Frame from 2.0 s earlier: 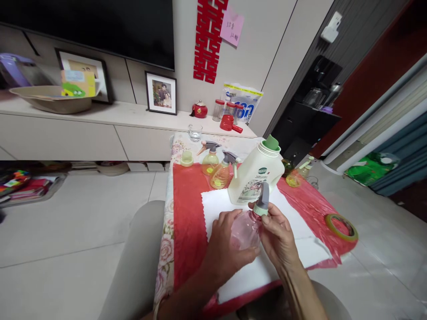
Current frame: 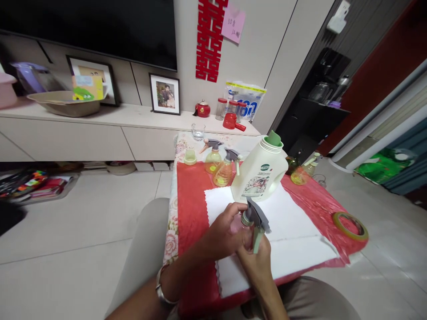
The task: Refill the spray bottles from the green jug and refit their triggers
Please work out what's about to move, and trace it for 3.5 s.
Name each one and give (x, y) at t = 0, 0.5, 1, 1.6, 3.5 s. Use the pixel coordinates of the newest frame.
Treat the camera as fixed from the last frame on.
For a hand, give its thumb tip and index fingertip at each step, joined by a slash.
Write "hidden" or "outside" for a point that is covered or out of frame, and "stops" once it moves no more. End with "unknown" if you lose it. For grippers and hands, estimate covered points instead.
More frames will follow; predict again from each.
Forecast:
pink spray bottle with grey trigger: (242, 227) (241, 232) (219, 196) (202, 170) (203, 172)
yellow-green spray bottle: (300, 175) (300, 175) (300, 175) (300, 175) (311, 178)
grey and green spray trigger: (313, 159) (313, 159) (313, 159) (313, 159) (333, 164)
right hand: (234, 236)/(242, 216) (231, 239)/(245, 212) (225, 230)/(238, 199) (255, 241)/(256, 221) (302, 179)/(320, 172)

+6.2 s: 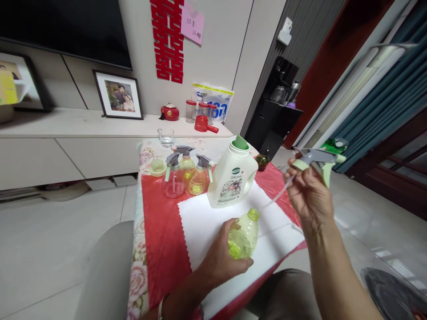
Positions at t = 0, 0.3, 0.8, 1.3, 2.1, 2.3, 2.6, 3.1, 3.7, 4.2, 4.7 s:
yellow-green spray bottle: (243, 237) (233, 227) (225, 223) (232, 224) (270, 153) (267, 150) (267, 145) (265, 138) (262, 131) (264, 134) (245, 213)
grey and green spray trigger: hidden (296, 173) (244, 218) (242, 218) (238, 218) (238, 218) (238, 218) (238, 218) (238, 218) (238, 218) hidden
left hand: (247, 263)/(237, 221) (240, 244)/(226, 212) (233, 235)/(216, 206) unknown

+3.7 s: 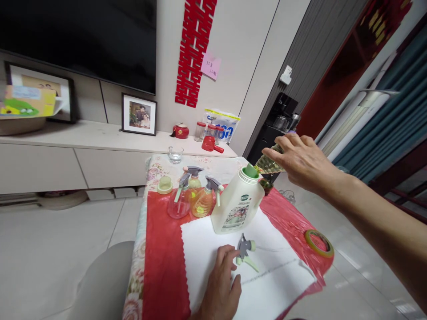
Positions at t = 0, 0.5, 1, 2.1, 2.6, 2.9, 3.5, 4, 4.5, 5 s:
yellow-green spray bottle: (271, 162) (273, 164) (254, 244) (234, 254) (240, 257) (237, 257) stops
grey and green spray trigger: (244, 248) (244, 248) hidden (346, 207) (306, 208) (259, 230) (254, 220) (258, 224) (256, 224) (257, 227)
left hand: (232, 282)/(242, 255) (233, 282)/(242, 257) (250, 281)/(240, 241) (238, 268)/(228, 235) (241, 275)/(232, 237) stops
right hand: (284, 158)/(266, 153) (288, 166)/(269, 155) (253, 265)/(252, 217) (319, 212)/(321, 200) (285, 214)/(290, 203) (252, 239)/(252, 225) (249, 239)/(249, 225) (248, 241)/(249, 225) stops

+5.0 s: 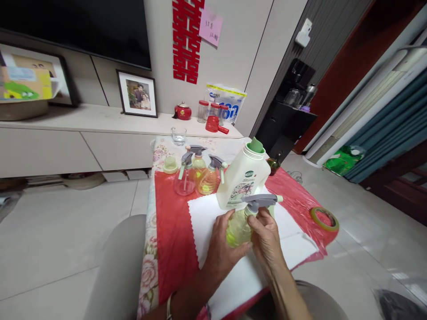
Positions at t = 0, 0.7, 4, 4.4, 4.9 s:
yellow-green spray bottle: (239, 228) (240, 228) (228, 160) stops
grey and green spray trigger: (260, 202) (262, 203) (234, 149) stops
dark green round bottle: (272, 165) (272, 165) (281, 190) (249, 229) (245, 234)
black pump head: (278, 156) (278, 156) (297, 176) (264, 212) (261, 212)
left hand: (246, 242)/(235, 212) (252, 244)/(237, 212) (241, 256)/(246, 227) (253, 252)/(238, 212) (253, 257)/(239, 214)
right hand: (250, 215)/(250, 203) (252, 234)/(249, 206) (278, 194)/(285, 183) (240, 242)/(257, 211) (251, 218)/(262, 198)

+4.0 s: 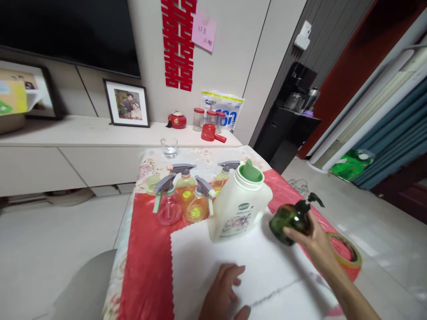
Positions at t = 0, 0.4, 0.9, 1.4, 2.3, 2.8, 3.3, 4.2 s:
dark green round bottle: (289, 224) (245, 299) (238, 311) (236, 311) (231, 296) (228, 299) (243, 309) (288, 183)
black pump head: (308, 204) (266, 263) (262, 272) (255, 269) (303, 240) hidden hidden (241, 259)
left hand: (238, 316)/(244, 272) outside/(232, 255) outside/(234, 258) outside/(236, 260) (245, 314)/(224, 252) (240, 311)/(217, 253) outside/(225, 259) outside/(245, 274)
right hand: (284, 226)/(292, 207) (233, 310)/(258, 252) (247, 278)/(263, 237) (255, 283)/(256, 235) (293, 251)/(298, 231) (256, 271)/(246, 252) outside/(252, 249) (280, 195)/(286, 156)

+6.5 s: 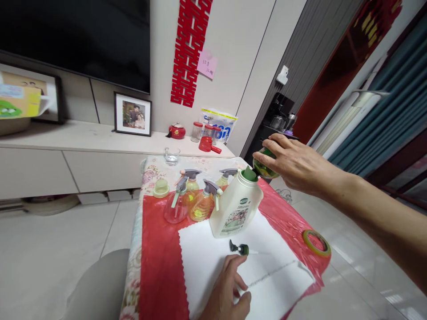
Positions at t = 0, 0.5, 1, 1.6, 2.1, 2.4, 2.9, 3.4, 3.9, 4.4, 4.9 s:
dark green round bottle: (268, 164) (267, 163) (268, 164) (276, 224) (234, 259) (225, 250) (233, 255) (237, 262) (236, 263) (234, 260) (227, 253)
black pump head: (240, 248) (240, 248) (240, 248) (240, 248) (257, 240) (270, 235) (295, 223) (283, 216) (249, 235) (248, 242) (241, 233)
left hand: (242, 299)/(247, 261) (241, 299)/(247, 261) (241, 298)/(246, 260) (241, 279)/(240, 248) (242, 271)/(226, 234) (233, 260)/(214, 229) (240, 271)/(223, 235) (245, 281)/(231, 242) (242, 280)/(231, 244) (239, 277)/(229, 239) (234, 262)/(219, 234)
right hand: (279, 163)/(256, 157) (275, 165)/(256, 158) (280, 165)/(256, 156) (278, 244)/(275, 200) (253, 263)/(243, 239) (250, 256)/(236, 246) (289, 237)/(292, 219) (277, 227)/(281, 211) (245, 247)/(244, 233) (242, 253)/(243, 235) (229, 243)/(239, 216)

